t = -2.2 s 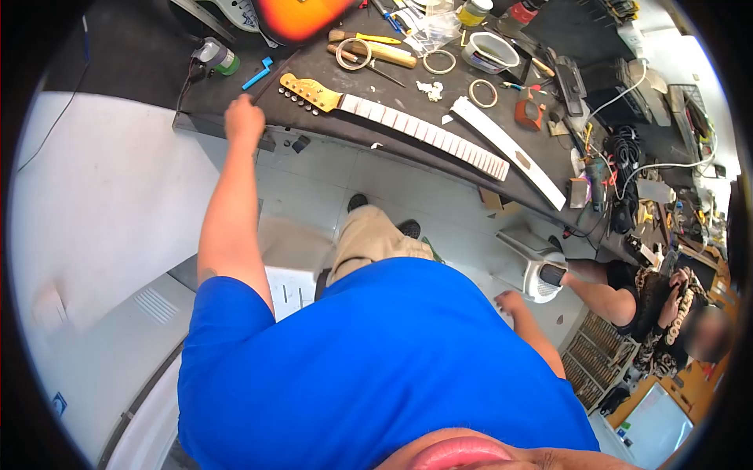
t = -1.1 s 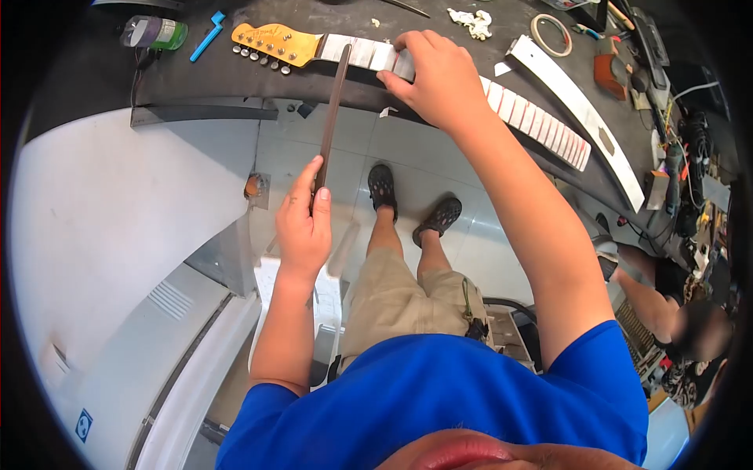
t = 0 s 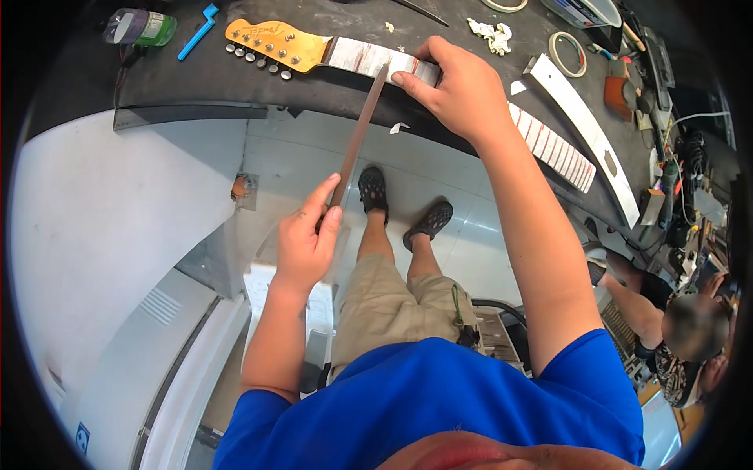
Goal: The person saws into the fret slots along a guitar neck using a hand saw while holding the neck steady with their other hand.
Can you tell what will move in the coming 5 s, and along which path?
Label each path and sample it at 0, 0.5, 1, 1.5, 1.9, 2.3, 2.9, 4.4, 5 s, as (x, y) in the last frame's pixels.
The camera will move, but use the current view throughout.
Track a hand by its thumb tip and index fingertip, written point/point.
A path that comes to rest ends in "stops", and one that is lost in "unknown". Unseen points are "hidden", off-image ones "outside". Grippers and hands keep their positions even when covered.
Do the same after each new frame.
long thin metal file: (356, 140) (360, 133) (364, 134) (367, 120) (363, 138) (363, 142) (355, 181) (427, 67) (388, 146)
small flat gray metal fret gauge: (426, 72) (425, 68) (424, 65) (419, 64) (421, 65) (420, 63) (425, 65) hidden (451, 56)
left hand: (336, 208)/(334, 176) (343, 193)/(341, 156) (347, 200)/(348, 166) (348, 200)/(350, 164) (346, 214)/(346, 181) (348, 204)/(350, 171) (339, 253)/(340, 225) (399, 140)/(409, 102) (377, 201)/(379, 168)
right hand: (400, 80)/(426, 59) (401, 70)/(429, 62) (397, 67)/(428, 63) (397, 72)/(426, 64) (396, 70)/(423, 63) (399, 69)/(425, 60) (406, 75)/(429, 63) (429, 104)/(458, 84) (433, 97)/(459, 80)

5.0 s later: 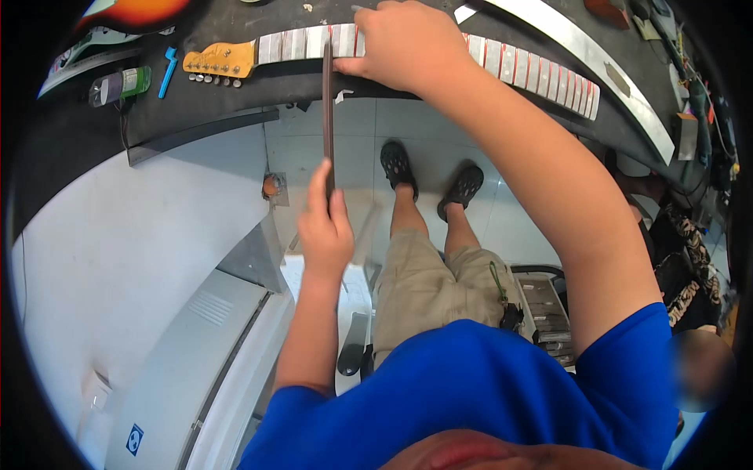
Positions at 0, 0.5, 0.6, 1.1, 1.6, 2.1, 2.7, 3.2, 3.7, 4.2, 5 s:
long thin metal file: (328, 117) (329, 102) (329, 38) (330, 49) (331, 108) (332, 124) (323, 131) (331, 38) (325, 44) (324, 75) (328, 30)
left hand: (332, 174)/(322, 141) (335, 187)/(327, 154) (328, 110)/(322, 74) (329, 116)/(323, 81) (335, 175)/(326, 141) (334, 197)/(328, 166) (328, 209)/(315, 176) (331, 101)/(326, 65) (323, 114)/(318, 77) (326, 149)/(319, 113) (330, 94)/(323, 56)

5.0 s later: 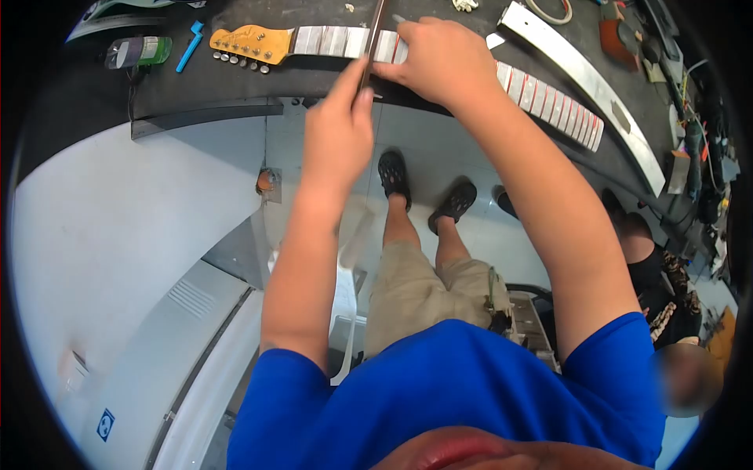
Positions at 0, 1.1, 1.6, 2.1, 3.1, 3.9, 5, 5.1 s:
long thin metal file: (374, 33) (358, 124) (359, 109) (347, 150) (365, 45) (358, 87) (368, 43) (360, 90)
left hand: (366, 94)/(364, 57) (350, 187)/(347, 151) (352, 163)/(349, 126) (343, 222)/(340, 191) (352, 112)/(350, 80) (348, 155)/(346, 123) (363, 88)/(363, 54) (351, 168)/(347, 133)

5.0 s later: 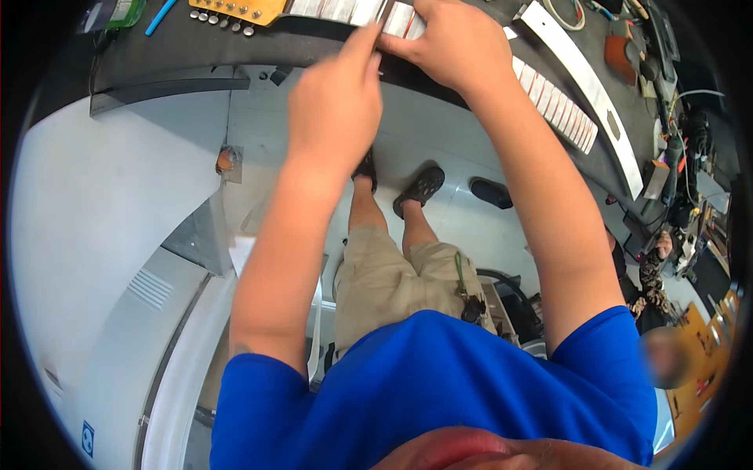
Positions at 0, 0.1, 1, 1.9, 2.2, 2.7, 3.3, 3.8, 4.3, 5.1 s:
long thin metal file: (386, 12) (365, 63) (377, 32) (380, 25) (355, 98) (369, 60) (366, 36) (379, 37) (381, 30) (361, 77)
left hand: (370, 61)/(377, 23) (345, 150)/(346, 109) (362, 95)/(366, 57) (380, 42)/(377, 11) (339, 170)/(340, 137) (351, 130)/(355, 91) (353, 99)/(354, 59) (369, 79)/(369, 44) (372, 68)/(375, 34) (341, 153)/(345, 114)

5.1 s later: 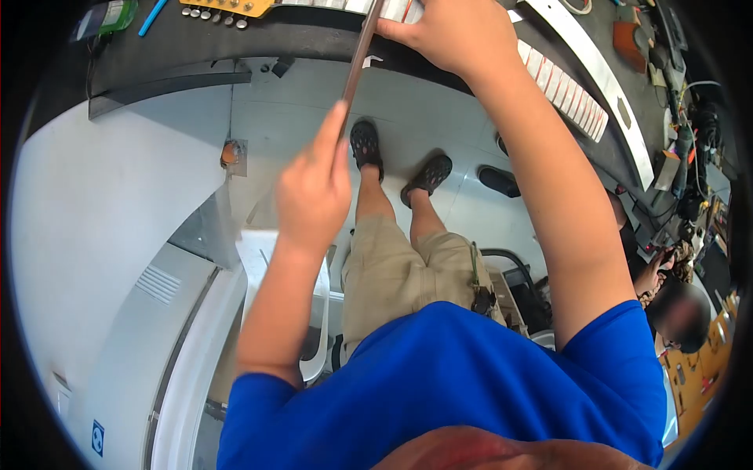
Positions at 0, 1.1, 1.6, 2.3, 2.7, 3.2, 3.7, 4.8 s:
long thin metal file: (358, 65) (377, 17) (374, 10) (366, 39) (359, 74) (339, 110) (377, 9) (366, 39)
left hand: (340, 144)/(342, 103) (374, 45)/(375, 10) (362, 66)/(361, 24) (351, 119)/(349, 77) (345, 162)/(342, 125) (324, 193)/(321, 161) (372, 33)/outside (350, 121)/(348, 78)

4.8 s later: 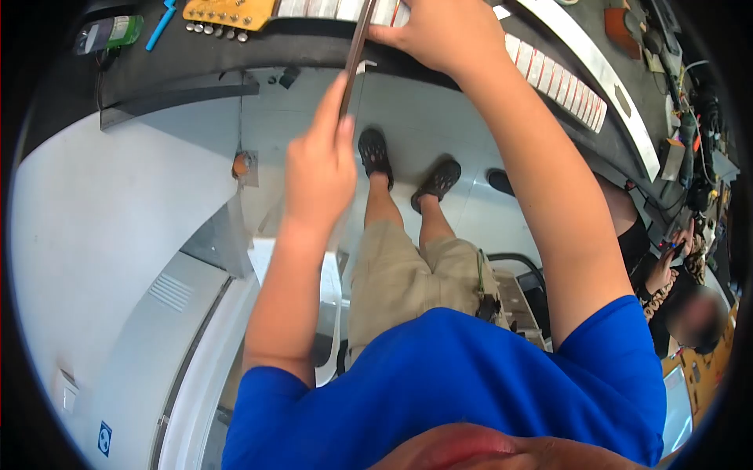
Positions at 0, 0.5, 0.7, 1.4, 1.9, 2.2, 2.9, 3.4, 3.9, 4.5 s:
long thin metal file: (358, 45) (368, 12) (356, 49) (393, 24) (402, 6) (375, 92) (386, 99) (381, 91) (363, 102) (372, 122)
left hand: (347, 123)/(343, 82) (360, 70)/(357, 33) (346, 127)/(339, 89) (374, 96)/(369, 60) (389, 61)/(390, 27) (366, 160)/(365, 125) (371, 183)/(371, 146) (379, 159)/(377, 122) (366, 175)/(364, 141) (366, 200)/(364, 165)
right hand: (376, 29)/(414, 14) (378, 25)/(415, 11) (382, 26)/(417, 13) (410, 34)/(438, 12) (412, 30)/(437, 13) (409, 33)/(438, 16) (407, 33)/(438, 15) (412, 30)/(440, 15) (407, 48)/(436, 25) (418, 35)/(442, 17)

